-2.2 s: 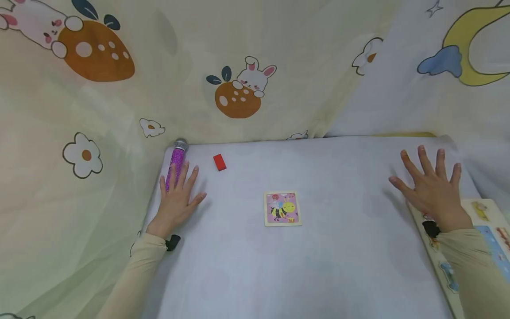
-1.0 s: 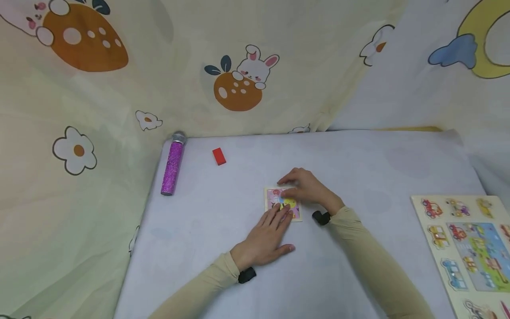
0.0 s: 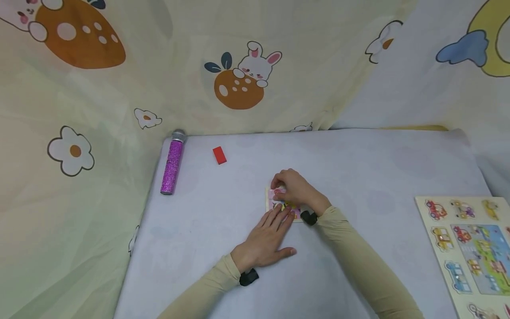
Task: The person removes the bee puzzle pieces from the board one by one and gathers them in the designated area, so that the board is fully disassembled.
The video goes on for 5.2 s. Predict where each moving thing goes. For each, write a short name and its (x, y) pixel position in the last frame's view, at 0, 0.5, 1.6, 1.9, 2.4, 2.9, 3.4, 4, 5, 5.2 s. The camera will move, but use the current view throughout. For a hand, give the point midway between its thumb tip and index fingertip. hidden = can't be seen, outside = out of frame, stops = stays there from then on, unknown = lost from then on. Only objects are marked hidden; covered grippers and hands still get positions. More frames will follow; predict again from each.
pink corner puzzle piece: (274, 192) (275, 192) (280, 190) (300, 180) (322, 168) (329, 170) (329, 170) hidden (330, 170) (330, 170)
right hand: (276, 194) (275, 195) (282, 188) (303, 178) (326, 166) (334, 169) (335, 170) (304, 174) (284, 195) (284, 196)

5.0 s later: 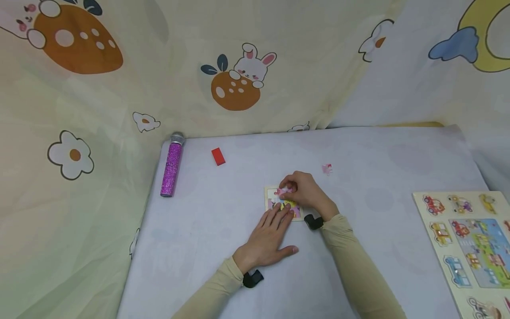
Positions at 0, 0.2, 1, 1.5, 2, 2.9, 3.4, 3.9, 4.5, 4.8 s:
pink edge puzzle piece with red marks: (283, 191) (283, 192) (283, 192) (283, 192) (283, 192) (283, 193) (282, 192) (301, 180) (342, 167) (348, 167)
right hand: (282, 194) (283, 195) (284, 195) (283, 194) (285, 195) (285, 195) (284, 194) (304, 180) (347, 168) (354, 167)

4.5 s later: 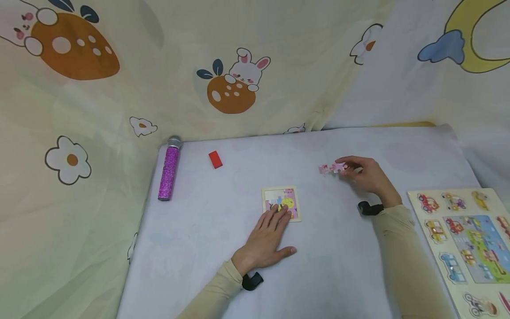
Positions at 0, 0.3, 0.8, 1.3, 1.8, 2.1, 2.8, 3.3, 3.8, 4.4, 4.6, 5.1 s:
right hand: (342, 168) (349, 167) (347, 168) (344, 169) (342, 168) (324, 176) (296, 196) stops

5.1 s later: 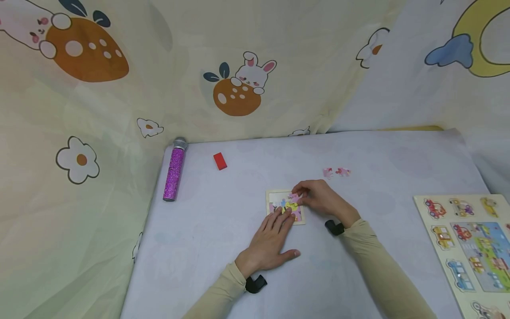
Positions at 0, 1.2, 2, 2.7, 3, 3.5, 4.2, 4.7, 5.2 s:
pink corner puzzle piece with yellow tab: (294, 198) (359, 175) stops
right hand: (298, 199) (363, 174) (364, 173) (319, 186) (302, 191) (281, 200) (279, 207) stops

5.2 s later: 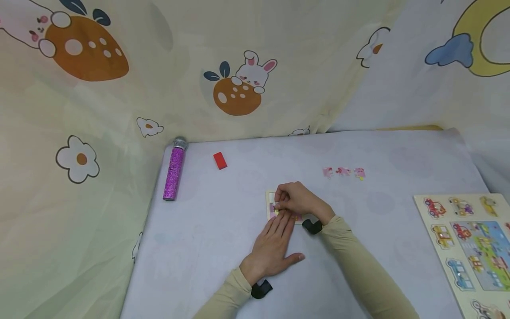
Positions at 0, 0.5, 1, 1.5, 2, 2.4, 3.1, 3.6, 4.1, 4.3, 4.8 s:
puzzle piece with bee tail: (273, 206) (273, 208) (278, 199) (296, 190) (324, 184) (331, 186) stops
right hand: (279, 206) (278, 207) (282, 195) (299, 191) (327, 185) (335, 186) (337, 188) (336, 186) (310, 189) (299, 192) (287, 201)

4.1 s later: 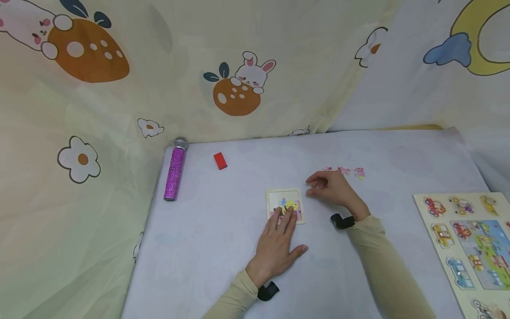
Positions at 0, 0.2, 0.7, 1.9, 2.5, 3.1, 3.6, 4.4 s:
right hand: (310, 189) (299, 191) (287, 200) (288, 204) (287, 204) (288, 203) stops

